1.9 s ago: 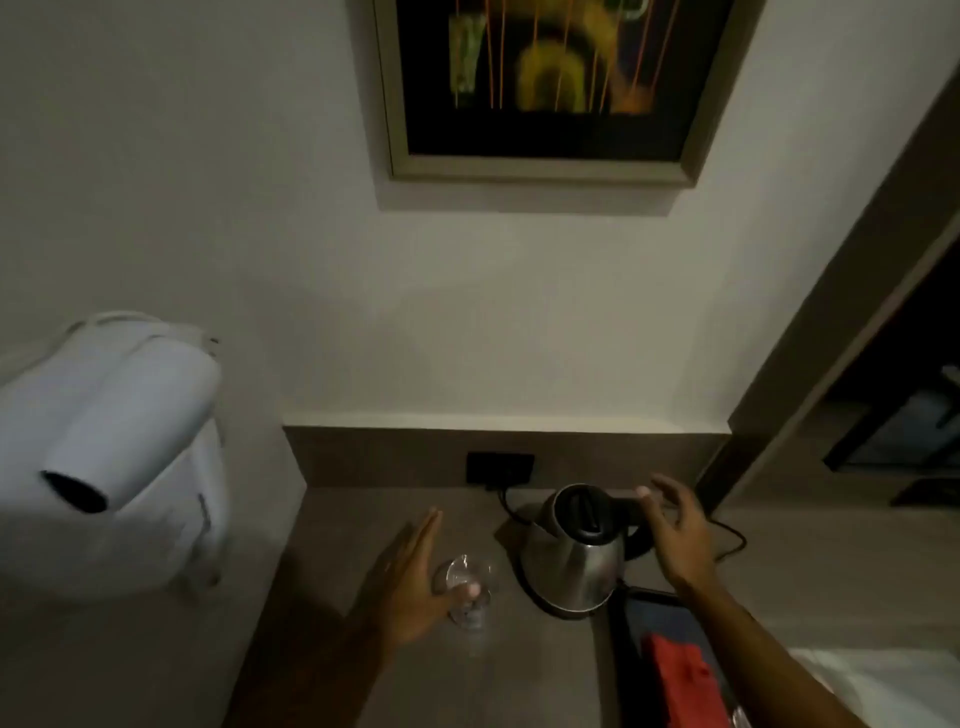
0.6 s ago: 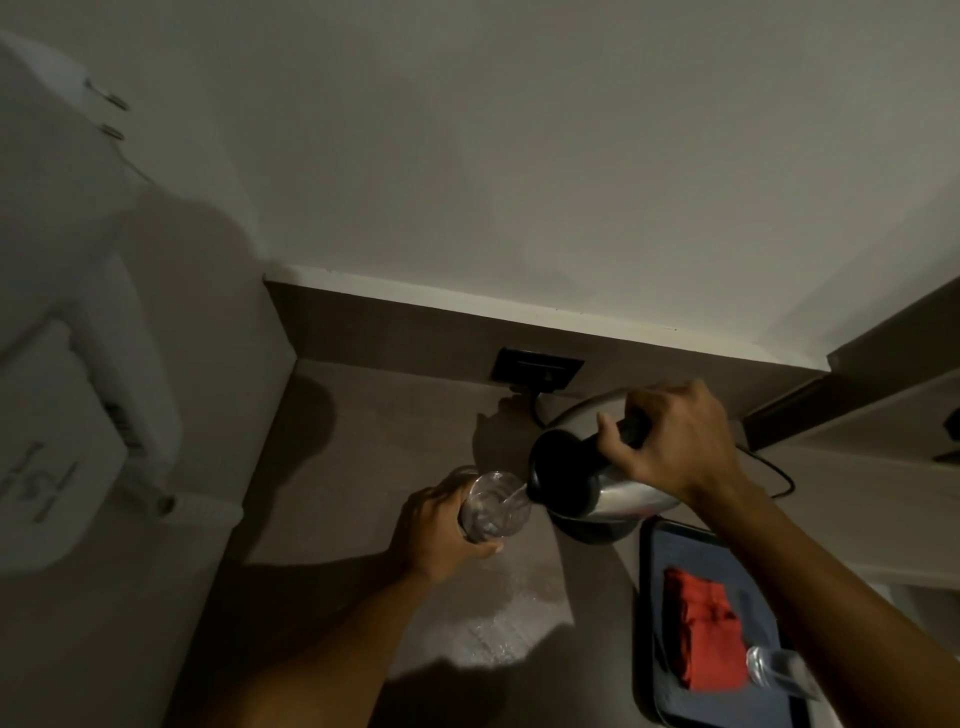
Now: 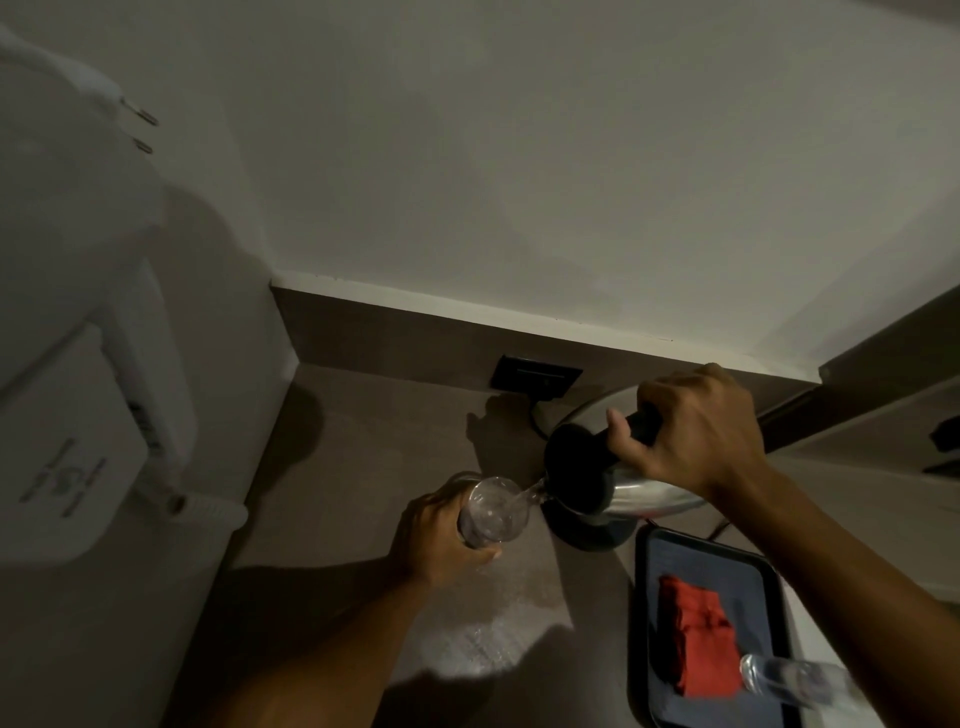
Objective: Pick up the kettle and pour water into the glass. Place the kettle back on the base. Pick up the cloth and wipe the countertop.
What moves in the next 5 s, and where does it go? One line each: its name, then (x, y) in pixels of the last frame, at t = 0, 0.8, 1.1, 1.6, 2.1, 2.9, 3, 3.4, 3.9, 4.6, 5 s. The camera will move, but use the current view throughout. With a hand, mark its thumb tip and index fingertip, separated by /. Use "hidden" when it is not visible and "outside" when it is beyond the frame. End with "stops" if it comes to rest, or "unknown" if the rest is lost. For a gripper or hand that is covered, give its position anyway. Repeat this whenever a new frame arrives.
stainless steel electric kettle: (619, 464) (629, 460) (620, 470) (612, 480) (611, 487) (622, 486) stops
red cloth: (701, 638) (701, 638) (701, 638) (701, 638) (701, 638) (701, 638) (701, 638) (693, 618) (639, 599) (417, 714) (424, 658)
left hand: (504, 554)/(485, 489) (507, 552)/(484, 486) (504, 552)/(481, 486) (506, 553)/(480, 480) (507, 556)/(482, 481) (512, 558)/(483, 488) (511, 559)/(480, 491) (486, 574)/(459, 484) (363, 601)/(349, 551) (354, 602)/(348, 546) (353, 602)/(348, 549)
right hand: (613, 403)/(657, 434) (612, 396)/(664, 426) (612, 409)/(653, 438) (679, 420)/(673, 455) (704, 444)/(695, 470) (729, 446)/(707, 480) (729, 445)/(703, 474) (668, 623)/(699, 593) (636, 645)/(659, 597) outside/(410, 694) (421, 720)/(417, 650)

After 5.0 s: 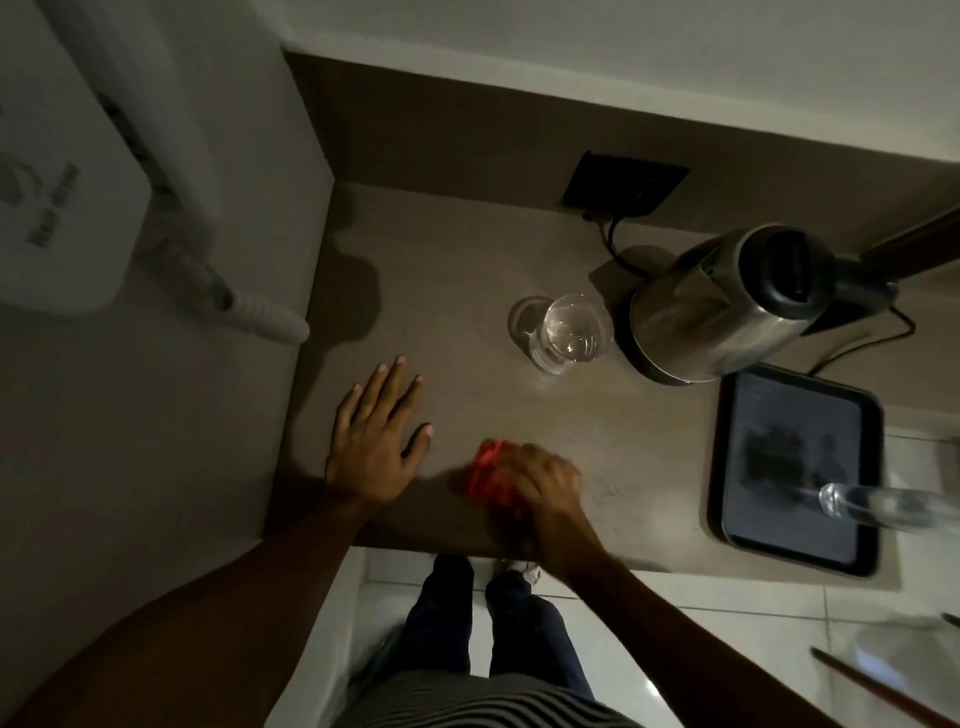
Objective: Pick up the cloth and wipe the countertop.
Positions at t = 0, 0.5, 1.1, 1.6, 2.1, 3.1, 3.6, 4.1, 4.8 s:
red cloth: (497, 476) (484, 427) (523, 480) (640, 458) (550, 480) (439, 515) (504, 471) (568, 429) (481, 394)
right hand: (498, 524)/(491, 469) (499, 472)/(490, 420) (530, 497)/(516, 481) (644, 458)/(646, 430) (568, 487)/(551, 458) (454, 520)/(443, 509) unknown

